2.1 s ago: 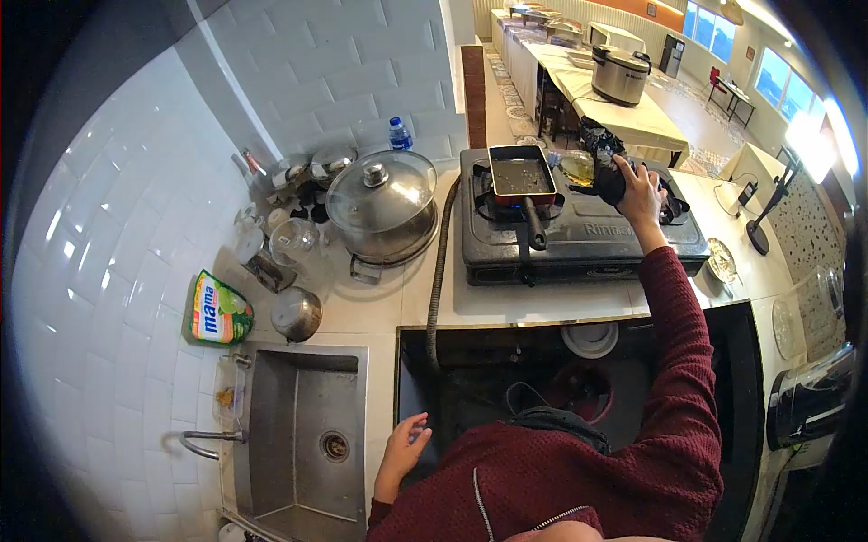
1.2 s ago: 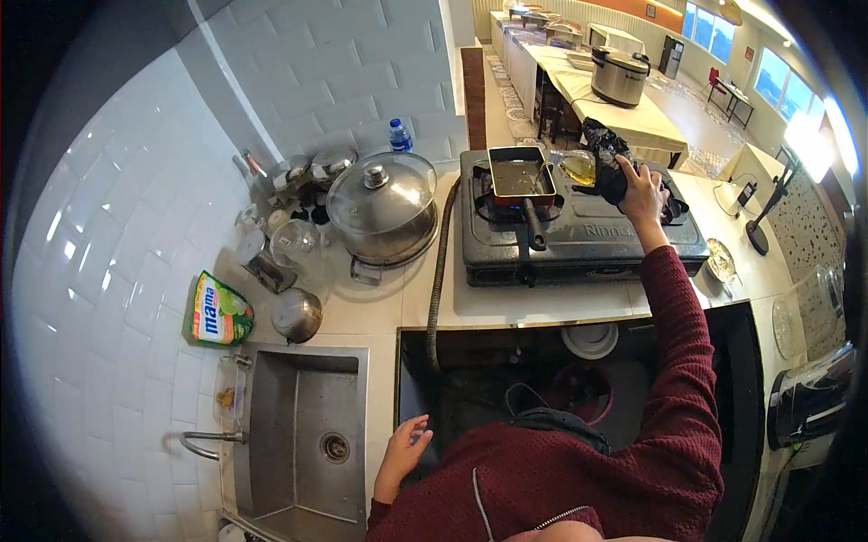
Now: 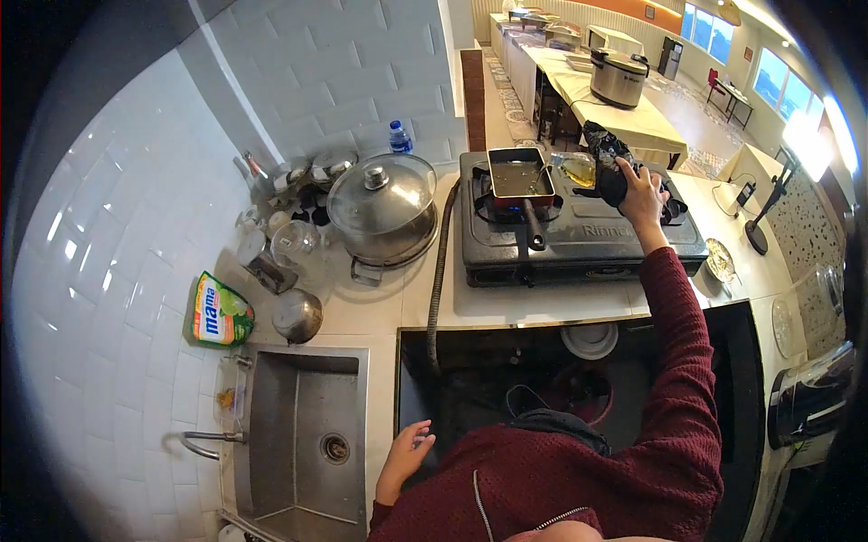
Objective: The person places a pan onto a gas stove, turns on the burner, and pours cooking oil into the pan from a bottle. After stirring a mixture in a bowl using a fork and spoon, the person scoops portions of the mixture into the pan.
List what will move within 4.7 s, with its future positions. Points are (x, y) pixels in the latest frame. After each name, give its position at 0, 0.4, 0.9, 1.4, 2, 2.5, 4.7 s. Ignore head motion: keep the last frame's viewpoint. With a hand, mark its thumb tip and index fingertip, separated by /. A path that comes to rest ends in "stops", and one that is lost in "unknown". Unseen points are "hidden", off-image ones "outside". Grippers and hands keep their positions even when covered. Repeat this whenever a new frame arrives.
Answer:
oil bottle wrapped in black plastic bag: (606, 172) (608, 170) (594, 161) (610, 158) (737, 363) (772, 408) hidden
left hand: (433, 438)/(428, 422) (433, 437)/(428, 422) (432, 437)/(427, 423) (443, 429)/(442, 414) (629, 429)/(632, 416) (714, 459)/(711, 451) unknown
right hand: (625, 192)/(620, 159) (625, 193)/(621, 159) (603, 182)/(613, 150) (605, 185)/(627, 159) (714, 379)/(749, 369) (761, 415)/(773, 410) unknown

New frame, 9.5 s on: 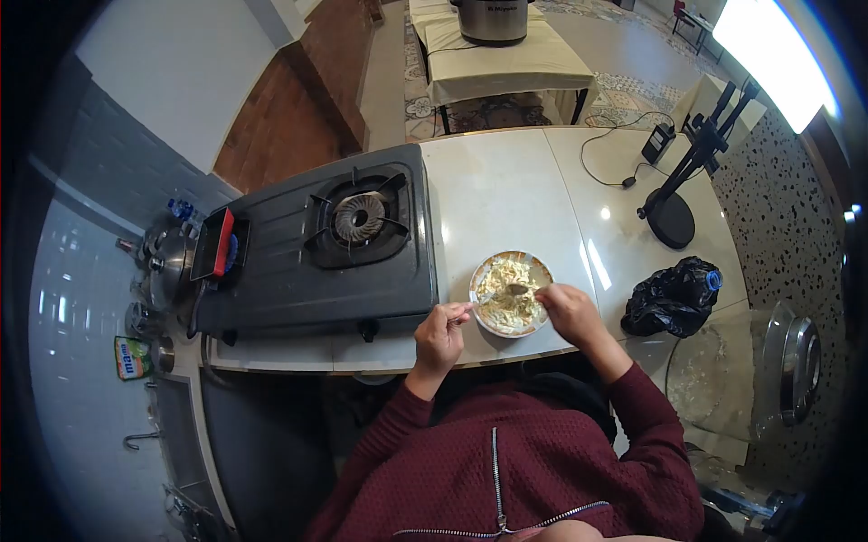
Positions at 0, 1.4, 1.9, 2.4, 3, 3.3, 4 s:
metal fork: (468, 308) (468, 290) (458, 288) (478, 287) (456, 281) (457, 304) (473, 312)
metal spoon: (534, 290) (543, 273) (524, 278) (523, 280) (528, 272) (537, 264) (548, 283)
left hand: (462, 309)/(459, 311) (448, 290)/(449, 293) (441, 288)/(441, 291) (466, 286)/(461, 285) (445, 280)/(440, 278) (440, 300)/(438, 299) (452, 309)/(452, 309)
right hand: (540, 297)/(548, 298) (552, 255)/(553, 265) (529, 277)/(538, 279) (528, 270)/(535, 273) (537, 272)/(542, 273) (546, 272)/(550, 269) (559, 269)/(556, 278)

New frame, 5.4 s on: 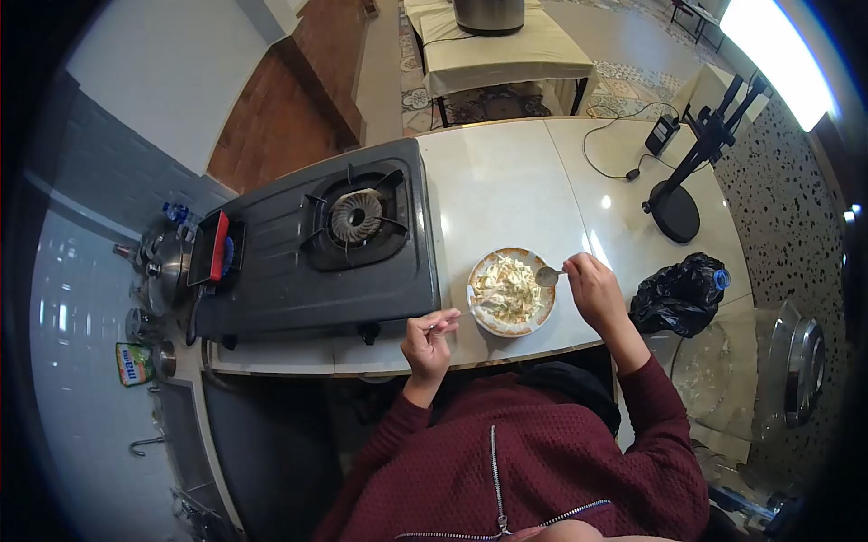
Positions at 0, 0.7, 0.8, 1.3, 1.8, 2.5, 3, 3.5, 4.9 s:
metal fork: (462, 313) (475, 284) (476, 284) (476, 294) (484, 297) (467, 288) (458, 282) (455, 284) (452, 306)
metal spoon: (560, 272) (544, 301) (545, 300) (542, 287) (528, 281) (535, 279) (539, 264) (522, 281) (542, 293)
left hand: (442, 318)/(437, 320) (463, 280)/(462, 278) (461, 277)/(460, 277) (468, 287)/(462, 293) (472, 299)/(466, 300) (453, 292)/(445, 295) (444, 290)/(437, 291) (440, 288)/(432, 290) (448, 301)/(441, 303)
right hand: (565, 267)/(571, 271) (560, 274)/(553, 287) (560, 271)/(553, 285) (565, 259)/(559, 272) (534, 267)/(540, 274) (540, 280)/(546, 281) (543, 272)/(547, 270) (528, 296)/(522, 294) (554, 285)/(557, 290)

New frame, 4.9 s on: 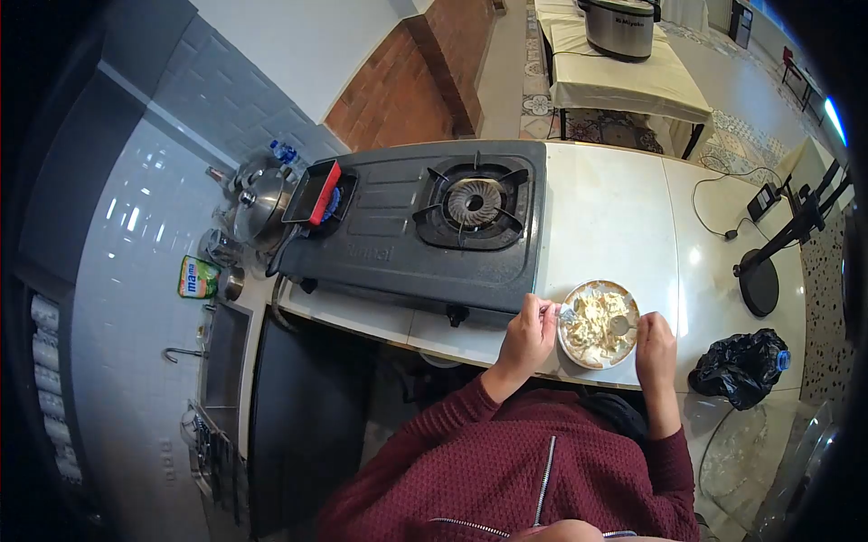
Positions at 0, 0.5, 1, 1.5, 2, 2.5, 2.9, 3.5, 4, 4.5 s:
metal fork: (553, 313) (549, 311) (565, 314) (565, 311) (571, 309) (570, 315) (566, 318) (564, 309) (576, 312) hidden
metal spoon: (633, 325) (641, 328) (660, 318) (659, 325) (640, 317) (632, 339) (633, 320) (638, 330) (643, 332) (663, 336)
left hand: (552, 307)/(545, 307) (542, 309)/(535, 308) (549, 312)/(541, 312) (551, 312)/(544, 311) (564, 299)/(559, 297) (560, 296)/(556, 294) (555, 306)/(549, 305) (550, 307)/(544, 306) (564, 315)/(558, 314) (616, 318)/(627, 315)
right hand: (646, 320)/(647, 326) (648, 328)/(651, 332) (666, 326)/(669, 327) (664, 320)/(667, 325) (643, 313)/(643, 321) (657, 319)/(646, 329) (640, 322)/(643, 326) (636, 335)/(639, 333) (649, 330)/(650, 329) (617, 334)/(624, 319)

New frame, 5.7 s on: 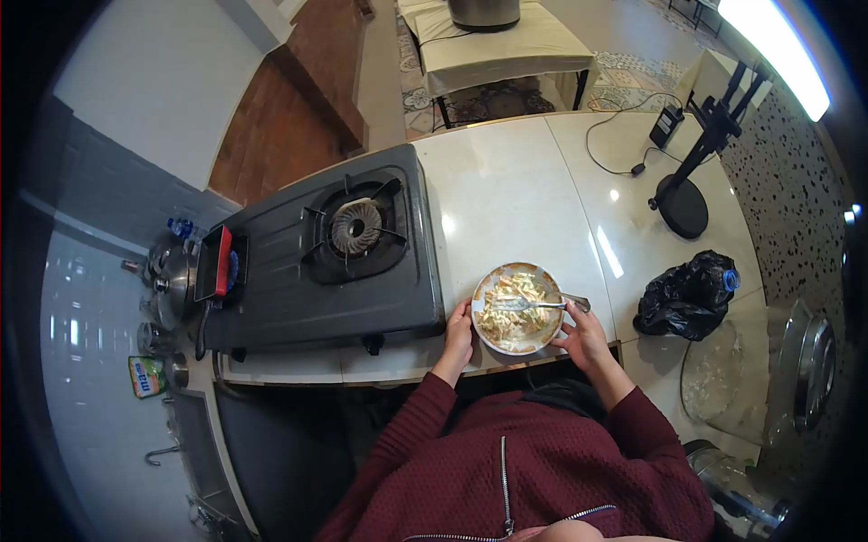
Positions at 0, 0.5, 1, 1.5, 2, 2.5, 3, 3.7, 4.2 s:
bowl of shredded vegetable batter: (517, 309) (506, 340) (334, 510) outside outside outside outside outside outside
metal fork: (538, 305) (525, 347) (340, 505) outside outside outside outside outside outside
metal spoon: (560, 297) (563, 294) (318, 466) outside outside outside outside outside outside
left hand: (472, 306)/(477, 296) (462, 333)/(490, 318) (319, 515)/(323, 496) outside outside outside outside outside outside
right hand: (572, 304)/(563, 301) (564, 313)/(551, 308) (352, 498)/(351, 488) outside outside outside outside outside outside

